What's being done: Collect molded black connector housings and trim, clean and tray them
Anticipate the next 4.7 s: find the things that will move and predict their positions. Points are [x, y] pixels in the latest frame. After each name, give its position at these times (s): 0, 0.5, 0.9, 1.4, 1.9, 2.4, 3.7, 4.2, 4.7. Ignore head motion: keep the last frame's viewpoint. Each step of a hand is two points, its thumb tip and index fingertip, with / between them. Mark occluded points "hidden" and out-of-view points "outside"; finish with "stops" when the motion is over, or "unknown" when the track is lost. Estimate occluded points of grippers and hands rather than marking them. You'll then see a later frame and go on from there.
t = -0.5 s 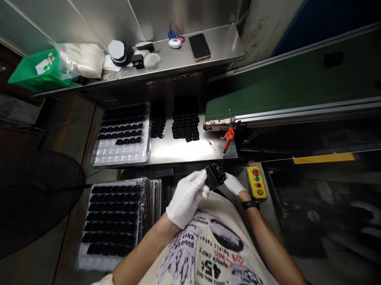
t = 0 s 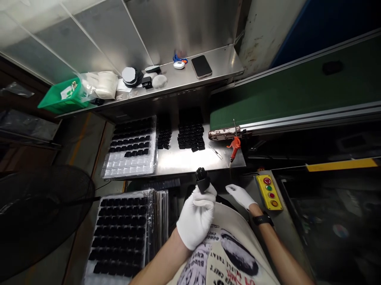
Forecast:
black connector housing: [202, 180] [210, 183] [216, 195] [220, 212] [213, 201] [193, 183] [81, 279] [83, 265] hidden
left hand: [202, 187]/[199, 184] [204, 178]/[202, 186] [217, 189]/[214, 194] [201, 181]/[204, 197] [194, 173]/[197, 190] [176, 161]/[181, 175] [80, 273]/[83, 278] [85, 255]/[87, 265] [99, 227]/[103, 227]
right hand: [228, 188]/[225, 189] [242, 173]/[243, 166] [218, 196]/[210, 181] [207, 223]/[208, 196] [200, 217]/[199, 187] [181, 196]/[182, 173] [145, 170]/[149, 168] unknown

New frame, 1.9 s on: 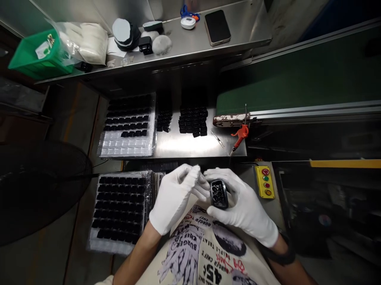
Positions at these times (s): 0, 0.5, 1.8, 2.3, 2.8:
black connector housing: [218, 194] [197, 173] [86, 242] [87, 232] hidden
left hand: [200, 164]/[201, 181] [179, 148]/[184, 163] [84, 238]/[88, 242] [88, 224]/[90, 231] [98, 203]/[103, 202]
right hand: [203, 209]/[204, 178] [183, 186]/[185, 161] [142, 153]/[147, 151] unknown

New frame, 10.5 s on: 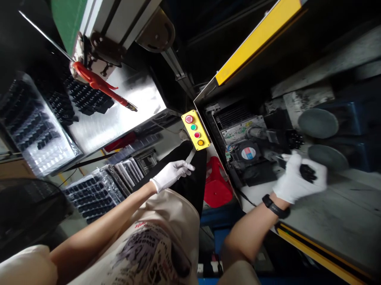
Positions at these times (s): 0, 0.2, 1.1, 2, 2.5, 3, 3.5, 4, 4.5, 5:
black connector housing: [308, 173] [308, 174] [208, 171] [202, 172] [213, 185] [210, 175] [210, 166] [197, 154] [114, 133] [69, 151]
black connector housing: [294, 140] [294, 140] [293, 140] [294, 141] [298, 141] [297, 139] [297, 139] [295, 140] [151, 120] [74, 136]
left hand: [192, 168]/[193, 171] [194, 168]/[194, 171] [209, 176]/[205, 172] [205, 174]/[201, 173] [217, 190]/[212, 189] [213, 179]/[208, 179] [210, 173]/[206, 172] [198, 158]/[197, 164] [127, 135]/[143, 144] [81, 151]/[95, 152]
right hand: [298, 153]/[290, 163] [302, 154]/[295, 163] [288, 142]/[309, 133] [284, 124]/[287, 127] [288, 124]/[285, 131] [285, 125]/[284, 132] [285, 124]/[285, 129] [281, 123]/[287, 126] [130, 122]/[139, 111] [65, 137]/[65, 135]

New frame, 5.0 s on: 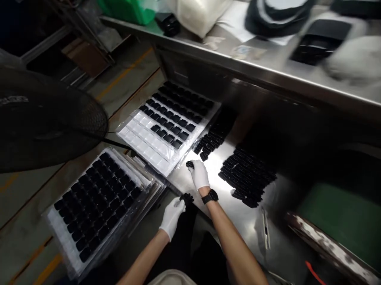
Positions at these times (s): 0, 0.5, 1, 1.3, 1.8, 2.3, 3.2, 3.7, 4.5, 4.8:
black connector housing: [187, 199] [198, 174] [201, 161] [202, 157] [202, 157] hidden hidden hidden hidden hidden
black connector housing: [190, 165] [190, 161] [192, 156] [194, 154] [194, 154] hidden hidden hidden hidden hidden
black connector housing: hidden hidden hidden hidden hidden [233, 208] outside outside hidden hidden
left hand: [187, 199]/[185, 200] [197, 178]/[196, 181] [192, 159]/[192, 159] [189, 156]/[191, 157] [227, 193]/[231, 189] [235, 214]/[234, 212] outside outside unknown
right hand: [189, 165]/[190, 162] [197, 180]/[199, 174] [201, 165]/[204, 164] [202, 163]/[204, 165] unknown

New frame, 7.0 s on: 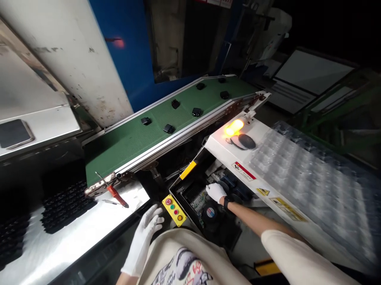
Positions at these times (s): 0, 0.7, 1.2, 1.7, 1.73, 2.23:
left hand: [157, 214]/[156, 205] [113, 241]/[117, 230] [119, 236]/[118, 222] [88, 252]/[94, 240] [86, 252]/[92, 240] outside/[41, 279]
right hand: [205, 188]/[210, 191] [217, 199]/[217, 193] [206, 190]/[210, 194] [170, 222]/[169, 213] [170, 223]/[169, 214] [138, 222]/[141, 226]

